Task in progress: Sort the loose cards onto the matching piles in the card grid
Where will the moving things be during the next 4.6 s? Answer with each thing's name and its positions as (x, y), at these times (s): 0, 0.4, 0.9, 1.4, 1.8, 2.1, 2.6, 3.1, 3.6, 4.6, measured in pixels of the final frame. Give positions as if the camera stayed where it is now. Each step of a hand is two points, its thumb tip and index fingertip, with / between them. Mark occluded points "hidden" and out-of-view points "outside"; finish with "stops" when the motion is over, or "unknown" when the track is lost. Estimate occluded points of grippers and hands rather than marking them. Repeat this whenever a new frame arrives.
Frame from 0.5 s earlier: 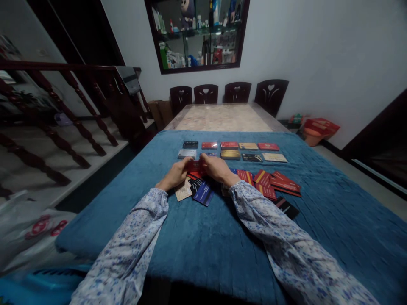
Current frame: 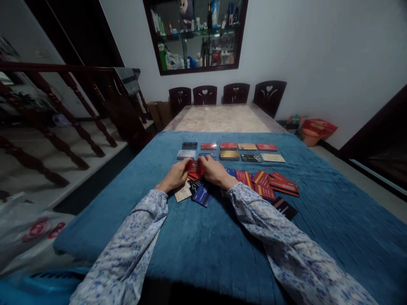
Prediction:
red card with gold emblem: (195, 167) (195, 166) (195, 165) (201, 166) (215, 160) (230, 154) (253, 148) (266, 142) (268, 142) (265, 145)
left hand: (187, 171)/(194, 162) (187, 172)/(194, 160) (189, 173)/(193, 160) (192, 172)/(197, 163) (208, 167)/(210, 160) (219, 162)/(222, 157) (238, 155)/(243, 151) (253, 148)/(255, 146) (258, 147)/(259, 145) (254, 151)/(257, 148)
right hand: (204, 171)/(198, 163) (203, 173)/(199, 160) (202, 171)/(201, 162) (207, 170)/(206, 163) (224, 165)/(222, 161) (237, 161)/(237, 159) (259, 156)/(258, 152) (271, 149)/(270, 147) (273, 148)/(271, 146) (274, 150)/(266, 149)

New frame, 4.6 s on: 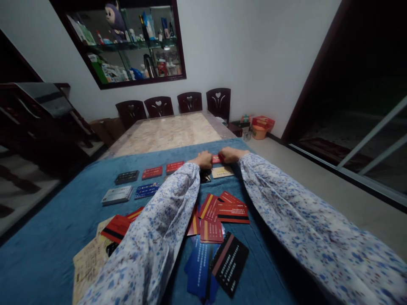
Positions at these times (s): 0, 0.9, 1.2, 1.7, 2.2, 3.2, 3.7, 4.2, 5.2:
red card with stripe: (117, 229) (117, 229) (117, 229) (117, 229) (117, 229) (117, 229) (110, 238) (114, 236) (116, 226)
left hand: (208, 167)/(211, 162) (208, 164)/(211, 159) (207, 162)/(209, 159) (187, 168)/(193, 168) (150, 185)/(161, 182) (117, 228)/(128, 226) (122, 232)/(132, 227) (123, 232)/(134, 225) (117, 222)/(127, 215)
right hand: (226, 162)/(220, 161) (226, 162)/(219, 156) (221, 158)/(217, 154) (203, 159)/(202, 160) (164, 177)/(162, 174) (130, 232)/(135, 221) (127, 240)/(135, 224) (135, 233)/(139, 227) (144, 210)/(141, 211)

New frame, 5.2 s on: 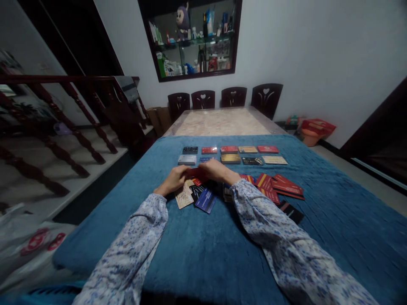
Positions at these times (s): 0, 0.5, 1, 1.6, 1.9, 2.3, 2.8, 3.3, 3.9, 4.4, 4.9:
red card with stripe: (194, 173) (193, 171) (193, 171) (192, 170) (192, 169) (192, 169) (198, 165) (212, 155) (226, 146) stops
left hand: (186, 175)/(192, 172) (186, 176)/(194, 165) (185, 174)/(194, 167) (186, 174)/(194, 166) (185, 174)/(193, 163) (189, 175)/(194, 165) (193, 172)/(196, 166) (205, 164)/(209, 157) (218, 153)/(221, 150) stops
right hand: (205, 171)/(201, 173) (202, 172)/(197, 166) (203, 171)/(197, 166) (201, 173)/(195, 166) (198, 173)/(194, 165) (198, 172)/(197, 166) (205, 167)/(203, 163) (220, 160)/(217, 157) (234, 149)/(231, 149) stops

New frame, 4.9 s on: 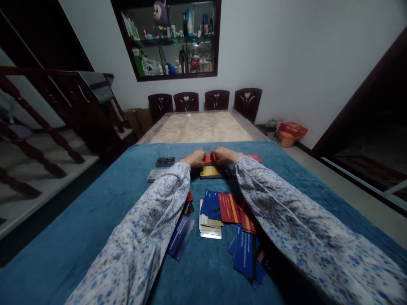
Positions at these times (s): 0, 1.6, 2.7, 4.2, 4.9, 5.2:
red card with yellow stripe: (189, 197) (189, 197) (177, 201) (172, 198) (174, 195) (175, 194)
left hand: (201, 163)/(204, 162) (189, 163)/(195, 162) (172, 201)/(177, 200) (168, 197)/(176, 191) (165, 193)/(174, 190) (165, 194)/(173, 192)
right hand: (217, 162)/(213, 159) (211, 159)/(206, 156) (187, 196)/(184, 191) (189, 189)/(184, 190) (191, 188)/(184, 186) (192, 189)/(188, 188)

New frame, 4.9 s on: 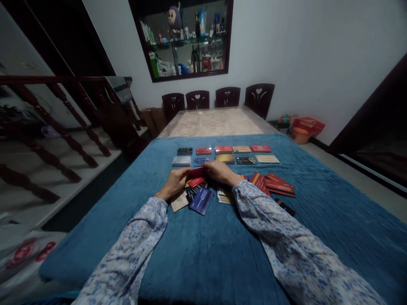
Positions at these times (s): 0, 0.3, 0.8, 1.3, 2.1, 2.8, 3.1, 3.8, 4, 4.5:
red card with yellow stripe: (196, 173) (197, 172) (197, 170) (198, 167) (196, 171) (194, 172) (193, 171) (194, 169) (197, 168) (206, 158)
left hand: (187, 174)/(194, 172) (187, 175)/(193, 173) (188, 175)/(194, 172) (189, 173)/(192, 168) (188, 174)/(191, 170) (187, 177)/(193, 167) (187, 176)/(193, 165) (190, 177)/(194, 169) (192, 176)/(196, 169) (202, 166)/(206, 160)
right hand: (208, 171)/(202, 170) (209, 172)/(205, 171) (202, 168)/(200, 166) (199, 166)/(194, 162) (197, 171)/(195, 169) (203, 175)/(195, 167) (202, 174)/(195, 167) (204, 174)/(199, 167) (205, 172)/(202, 167) (216, 161)/(211, 159)

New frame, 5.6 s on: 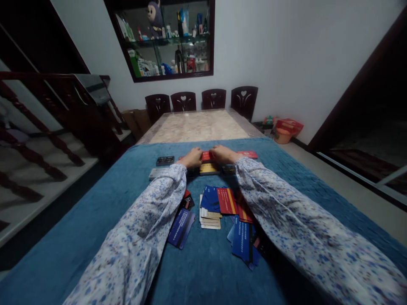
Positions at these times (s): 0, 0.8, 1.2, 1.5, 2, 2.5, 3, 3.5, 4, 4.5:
red card with yellow stripe: (187, 193) (187, 193) (187, 193) (187, 193) (187, 193) (187, 193) (187, 193) (180, 191) stops
left hand: (199, 162)/(203, 159) (199, 163)/(203, 160) (199, 163)/(203, 161) (199, 162)/(204, 158) (192, 162)/(195, 160) (183, 172)/(185, 176) (176, 188)/(178, 193) (173, 198)/(177, 199) (176, 207)/(176, 205) (175, 202)/(178, 206)
right hand: (213, 158)/(211, 156) (216, 159)/(211, 157) (216, 160)/(210, 157) (217, 160)/(211, 158) (212, 157)/(208, 155) (203, 165)/(202, 166) (200, 176)/(198, 178) (189, 190)/(187, 189) (190, 198)/(179, 194) (190, 194)/(181, 193)

